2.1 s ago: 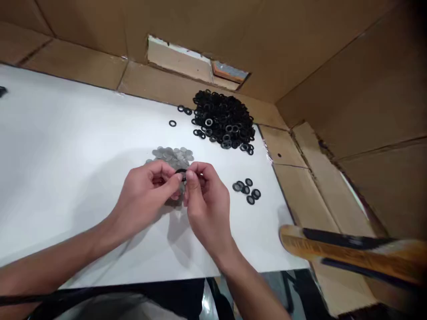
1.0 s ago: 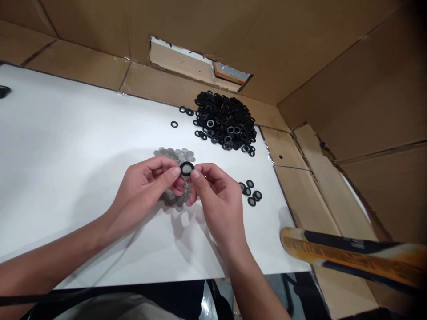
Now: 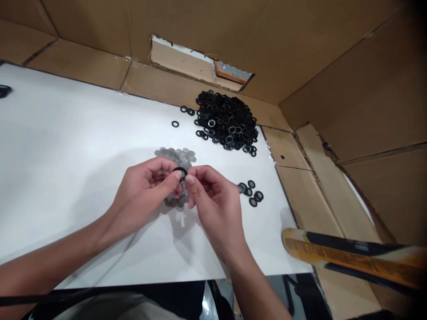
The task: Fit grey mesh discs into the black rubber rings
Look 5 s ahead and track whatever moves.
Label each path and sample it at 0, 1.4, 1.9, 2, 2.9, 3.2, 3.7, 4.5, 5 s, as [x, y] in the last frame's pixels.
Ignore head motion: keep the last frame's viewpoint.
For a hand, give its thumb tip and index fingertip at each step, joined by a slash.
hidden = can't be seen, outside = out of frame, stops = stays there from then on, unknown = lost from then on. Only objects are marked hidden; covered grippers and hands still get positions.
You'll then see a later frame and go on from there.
black rubber ring with grey mesh insert: [179, 174] [189, 169] [184, 173] [185, 175] [184, 177] [184, 177] [182, 172] [185, 174] [185, 176]
left hand: [185, 170]/[181, 179] [186, 168]/[189, 167] [181, 168]/[181, 182] [182, 170]/[181, 183] [188, 174]/[189, 184] [187, 175]/[187, 183] [187, 171]/[183, 176] [184, 167]/[183, 179] [190, 174]/[187, 179]
right hand: [185, 172]/[185, 183] [199, 177]/[189, 176] [195, 173]/[192, 173] [192, 173]/[190, 174] [190, 169]/[188, 183] [193, 172]/[187, 181] [183, 175]/[185, 179] [189, 174]/[188, 179] [191, 173]/[190, 180]

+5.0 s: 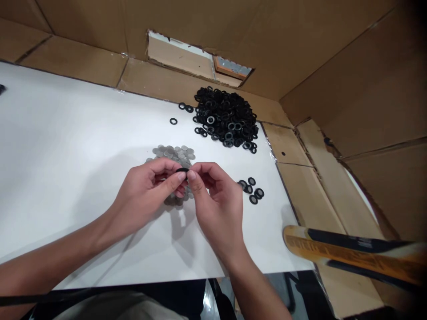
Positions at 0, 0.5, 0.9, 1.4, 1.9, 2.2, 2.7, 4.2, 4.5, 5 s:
left hand: [188, 172]/[185, 177] [189, 171]/[186, 172] [186, 165]/[184, 165] [185, 169]/[181, 163] [186, 172]/[182, 176] [186, 173]/[182, 177] [184, 173]/[181, 179] [185, 173]/[181, 179] [187, 175]/[182, 184] [188, 176]/[184, 176]
right hand: [189, 170]/[188, 177] [196, 169]/[194, 173] [195, 172]/[189, 174] [187, 170]/[193, 166] [186, 172]/[186, 171] [185, 172]/[185, 179] stops

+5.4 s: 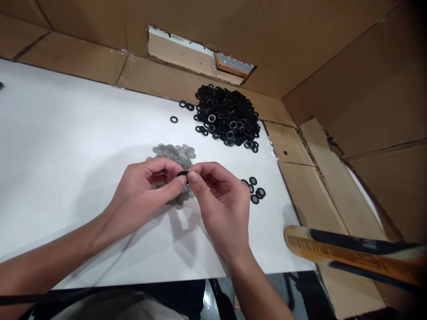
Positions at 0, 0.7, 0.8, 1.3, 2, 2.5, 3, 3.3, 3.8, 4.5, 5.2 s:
black rubber ring with grey mesh insert: [183, 175] [185, 177] [184, 177] [185, 176] [185, 176] [188, 175] [190, 169] [189, 168] [188, 169] [185, 169] [185, 173]
left hand: [188, 178]/[184, 181] [186, 179]/[185, 185] [185, 177]/[184, 184] [187, 178]/[184, 185] [187, 177]/[185, 184] [190, 176]/[186, 184] [186, 165]/[185, 177] [187, 166]/[187, 180] [184, 163]/[187, 177] [183, 166]/[184, 176] [186, 172]/[181, 180]
right hand: [189, 171]/[188, 177] [190, 172]/[189, 180] [189, 172]/[189, 180] [191, 170]/[190, 178] [190, 170]/[190, 178] [194, 169]/[193, 176] [193, 167]/[196, 171] [189, 168]/[194, 172] [190, 167]/[192, 165] [188, 171]/[191, 164] [186, 173]/[193, 169]

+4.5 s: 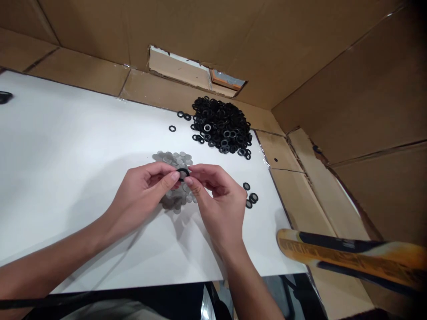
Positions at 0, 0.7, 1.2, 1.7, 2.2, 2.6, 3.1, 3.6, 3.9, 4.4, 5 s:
black rubber ring with grey mesh insert: [182, 174] [183, 179] [200, 177] [244, 186] hidden hidden hidden hidden hidden hidden hidden
black rubber ring: hidden hidden hidden hidden hidden [191, 167] [181, 171] [181, 176] [182, 174] [182, 172] [181, 176]
grey mesh disc: hidden hidden hidden hidden hidden hidden [194, 188] [194, 184] [191, 175] [183, 174] [182, 177]
left hand: [181, 172]/[181, 181] [183, 177]/[179, 184] [184, 175]/[178, 169] [175, 171]/[178, 170] [185, 195]/[186, 192] [181, 183]/[181, 186] [175, 172]/[174, 179] [177, 176]/[177, 181] [179, 174]/[177, 181] [178, 174]/[180, 179] [182, 174]/[180, 182]
right hand: [185, 176]/[188, 170] [183, 178]/[189, 175] [203, 176]/[199, 179] [249, 182]/[253, 178] unknown

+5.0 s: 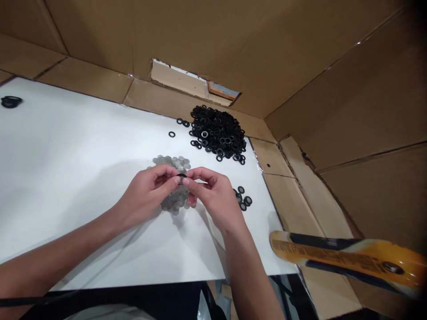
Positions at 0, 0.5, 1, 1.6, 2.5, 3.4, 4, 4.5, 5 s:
right hand: [177, 180]/[184, 179] [182, 174]/[183, 173] [179, 175]/[184, 178] [178, 176]/[182, 183] [179, 184]/[185, 181] [187, 175]/[188, 185] [183, 174]/[184, 180] [183, 174]/[183, 184] [179, 175]/[181, 181]

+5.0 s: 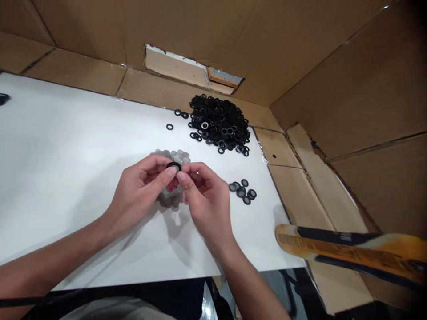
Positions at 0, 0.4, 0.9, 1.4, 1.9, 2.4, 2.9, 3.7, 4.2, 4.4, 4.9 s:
black rubber ring: [173, 167] [177, 172] [179, 174] [178, 175] [176, 173] [177, 176] [179, 175] [175, 172] [178, 173] [177, 173] [180, 170]
grey mesh disc: [174, 169] [177, 173] [179, 176] [179, 177] [177, 174] [177, 178] [180, 176] [176, 174] [178, 175] [178, 174] [180, 172]
left hand: [179, 166]/[176, 174] [180, 172]/[178, 178] [180, 176]/[178, 184] [180, 175]/[177, 184] [179, 173]/[177, 177] [182, 176]/[179, 180] [181, 175]/[177, 181] [179, 171]/[176, 176] [181, 171]/[180, 180] [179, 171]/[177, 178] [181, 171]/[179, 176]

